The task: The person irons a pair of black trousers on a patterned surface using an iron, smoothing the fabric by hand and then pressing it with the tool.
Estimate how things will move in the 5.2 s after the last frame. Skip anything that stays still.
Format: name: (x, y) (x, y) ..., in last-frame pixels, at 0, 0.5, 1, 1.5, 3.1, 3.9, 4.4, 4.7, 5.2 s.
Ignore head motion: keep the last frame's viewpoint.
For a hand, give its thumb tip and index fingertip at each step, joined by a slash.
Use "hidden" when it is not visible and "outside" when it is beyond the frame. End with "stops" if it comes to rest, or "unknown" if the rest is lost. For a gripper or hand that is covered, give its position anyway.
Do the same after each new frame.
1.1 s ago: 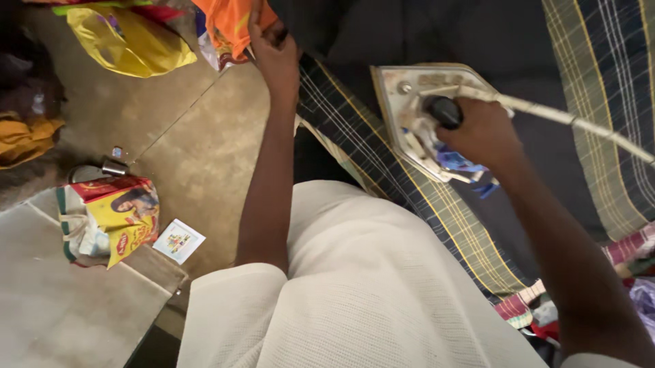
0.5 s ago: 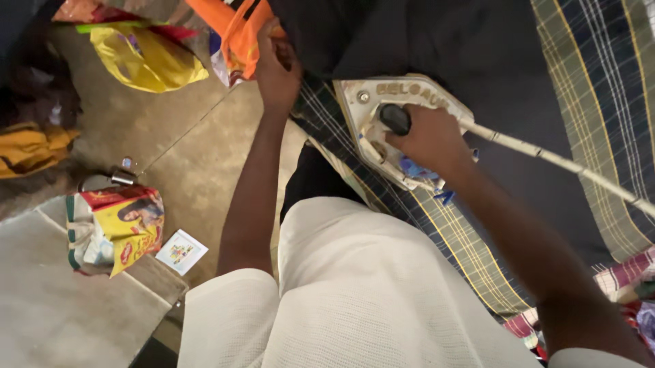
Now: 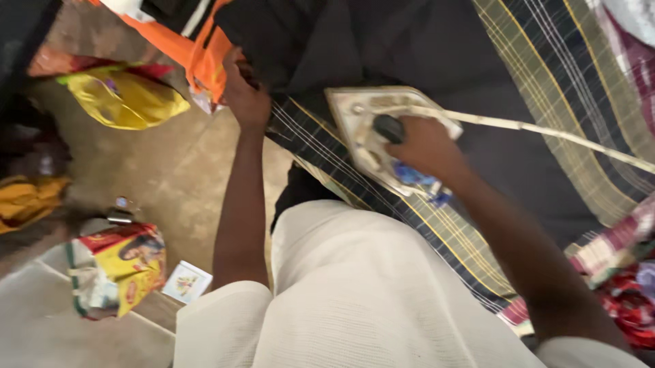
metal iron with black handle: (389, 135) (485, 165) (482, 148) (479, 134) (478, 35) (513, 124) (547, 192) (574, 249) (596, 259)
black trousers: (409, 66) (426, 95) (423, 69) (403, 87) (386, 116) (423, 87) stops
left hand: (264, 70)/(239, 48) (355, 34)/(351, 6) (419, 5)/outside (467, 2)/outside outside (447, 109)/(448, 65) (446, 113)/(442, 69) (447, 110)/(442, 67) (442, 108)/(442, 69)
right hand: (387, 148)/(398, 134) (488, 172)/(503, 166) (479, 163)/(497, 164) (481, 149)/(494, 148) (476, 25)/(491, 22) (520, 124)/(533, 121) (552, 197)/(561, 190) (583, 266)/(594, 264) (621, 274)/(619, 275)

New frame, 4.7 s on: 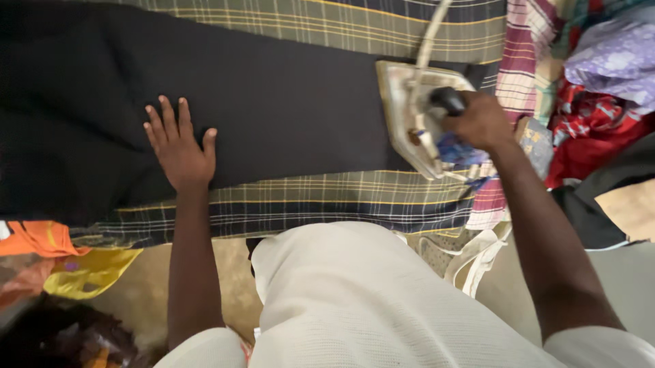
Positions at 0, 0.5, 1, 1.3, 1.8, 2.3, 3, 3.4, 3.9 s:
metal iron with black handle: (428, 114) (459, 101) (462, 115) (469, 79) (427, 149) (354, 127) (250, 113) (251, 105) (241, 102)
black trousers: (230, 110) (230, 110) (230, 110) (230, 110) (230, 110) (225, 115) (191, 99) (198, 88) (190, 97)
left hand: (214, 126)/(181, 100) (215, 125)/(184, 101) (213, 122)/(183, 99) (211, 119)/(182, 95) (210, 132)/(181, 109) (148, 205)/(136, 206) (177, 170)/(157, 150) (152, 165)/(128, 147) (108, 191)/(89, 208)
right hand: (442, 123)/(455, 109) (482, 96)/(486, 96) (481, 103)/(486, 106) (499, 58)/(506, 58) (450, 146)/(445, 127) (368, 130)/(372, 111) (255, 109)/(258, 92) (267, 106)/(260, 87) (251, 99)/(249, 77)

